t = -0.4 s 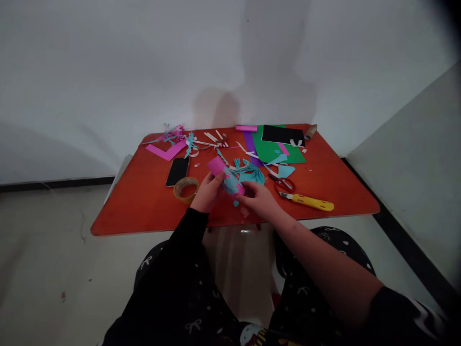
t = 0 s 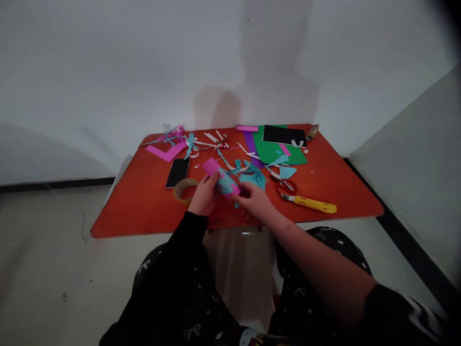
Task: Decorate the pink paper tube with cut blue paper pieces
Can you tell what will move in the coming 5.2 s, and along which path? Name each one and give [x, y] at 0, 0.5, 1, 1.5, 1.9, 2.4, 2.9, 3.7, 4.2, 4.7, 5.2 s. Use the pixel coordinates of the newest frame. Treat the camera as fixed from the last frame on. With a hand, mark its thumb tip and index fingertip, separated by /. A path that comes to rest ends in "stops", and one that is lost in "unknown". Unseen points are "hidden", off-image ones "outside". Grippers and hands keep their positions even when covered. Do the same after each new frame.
small fringed blue paper piece: hidden hidden hidden hidden [229, 175] [236, 179] [243, 182] [239, 194] [239, 199] [240, 202] [243, 208]
red-handled scissors: [282, 183] [282, 183] [282, 183] [282, 183] [282, 183] [282, 183] [282, 183] [282, 183] [281, 184] [279, 183] [259, 218]
left hand: [219, 171]/[220, 175] [218, 172]/[214, 176] [226, 177]/[212, 170] [220, 172]/[219, 168] [227, 174]/[223, 167] [229, 178]/[228, 172] [237, 184]/[234, 175] [225, 192]/[230, 189] [230, 193]/[235, 192] [232, 193]/[235, 192] [236, 198]/[240, 198]
right hand: [230, 197]/[232, 188] [245, 174]/[236, 167] [244, 177]/[234, 170] [249, 181]/[232, 170] [253, 191]/[232, 181] [256, 189]/[242, 175] [252, 188]/[247, 185] [280, 174]/[277, 171] [285, 189]/[289, 189] [276, 191]/[273, 189] [255, 223]/[255, 232]

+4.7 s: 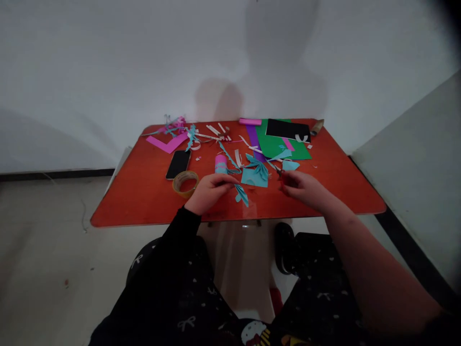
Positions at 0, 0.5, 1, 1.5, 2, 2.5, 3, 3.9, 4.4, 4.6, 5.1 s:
small fringed blue paper piece: [242, 194] [244, 201] [246, 204] [245, 204] [246, 202] stops
red-handled scissors: [282, 176] [262, 210] stops
left hand: [234, 185]/[237, 184] [239, 190]/[242, 191] [242, 193]/[245, 193] [241, 193]/[244, 193] [240, 191]/[243, 190] stops
right hand: [279, 185]/[276, 183] [257, 215]/[257, 224] [253, 213]/[253, 222] [252, 215]/[252, 222] [251, 213]/[259, 221] [252, 212]/[257, 221] [253, 215]/[261, 222] [256, 218]/[261, 223] [256, 216]/[268, 224] [254, 216]/[262, 224] [254, 216]/[260, 222]

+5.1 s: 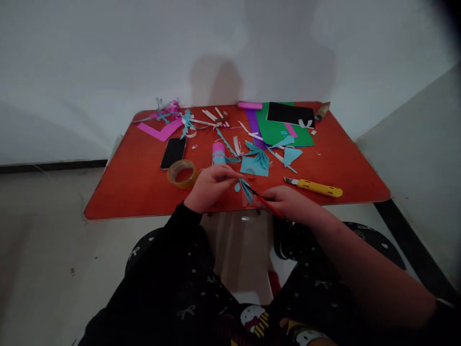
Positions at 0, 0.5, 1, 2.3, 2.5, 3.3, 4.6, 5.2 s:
small fringed blue paper piece: [246, 189] [247, 189] [241, 180] [245, 180] [246, 181] [248, 183] [248, 180] [250, 170]
red-handled scissors: [264, 200] [264, 199] [263, 201] [265, 199] [265, 198] [263, 198] [270, 177] hidden
left hand: [239, 180]/[242, 179] [239, 180]/[242, 181] [230, 174]/[234, 171] [235, 174]/[237, 173] [236, 175]/[238, 174] [238, 176]/[241, 176] [239, 173]/[240, 172] [254, 189]/[247, 168]
right hand: [253, 206]/[259, 212] [251, 205]/[259, 211] [254, 212]/[266, 216] [254, 205]/[263, 211] [253, 204]/[261, 209] [252, 203]/[263, 211] [266, 176]/[267, 175] [251, 167]/[253, 171]

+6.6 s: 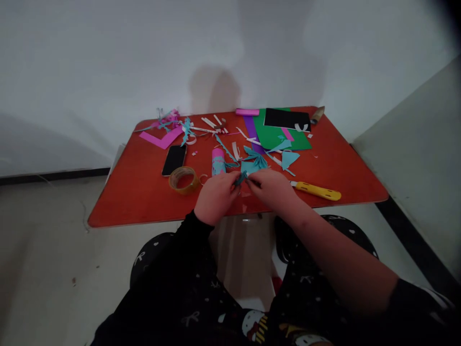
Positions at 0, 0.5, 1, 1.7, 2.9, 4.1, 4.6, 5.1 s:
small fringed blue paper piece: [242, 178] [244, 177] [245, 179] [247, 182] [248, 178] [246, 182] [248, 184] [247, 186]
left hand: [239, 186]/[242, 176] [240, 186]/[242, 187] [245, 186]/[248, 183] [248, 187]/[249, 189] [247, 182]/[246, 179] [244, 184]/[246, 185] stops
right hand: [248, 180]/[251, 188] [248, 181]/[250, 185] [247, 178]/[249, 178] [248, 181]/[251, 182] [247, 183]/[250, 176] [248, 183]/[254, 184] [250, 188]/[253, 190] [250, 185]/[248, 180]

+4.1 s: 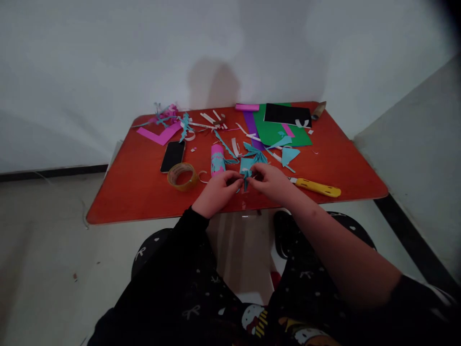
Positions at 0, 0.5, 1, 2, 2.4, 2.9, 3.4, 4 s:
small fringed blue paper piece: [246, 179] [248, 181] [246, 183] [245, 185] [250, 200] [253, 164] [260, 167] [260, 167]
red-handled scissors: hidden hidden hidden [269, 187] [269, 187] [269, 187] [270, 184] [284, 188]
left hand: [244, 181]/[245, 181] [245, 185]/[247, 183] [246, 182]/[245, 180] [205, 154]/[213, 159] [242, 180]/[248, 185] [242, 212]/[241, 216] [251, 230]/[246, 216] [257, 225]/[250, 222]
right hand: [247, 180]/[254, 180] [249, 185]/[252, 186] [250, 181]/[247, 177] [252, 180]/[253, 177] [256, 192]/[246, 178] [254, 162]/[261, 157] [273, 185]/[270, 180] [287, 193]/[287, 189]

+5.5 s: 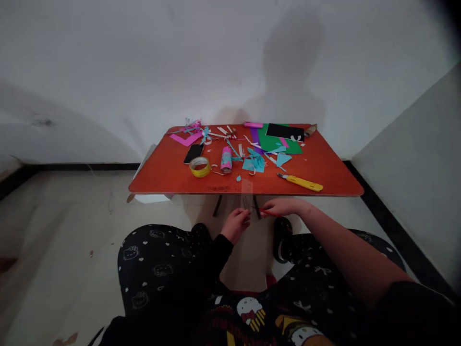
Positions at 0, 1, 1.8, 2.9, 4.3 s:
right hand: [259, 216]/[265, 219] [258, 216]/[271, 218] [263, 217]/[276, 219] [260, 221]/[269, 222] [251, 215]/[266, 218]

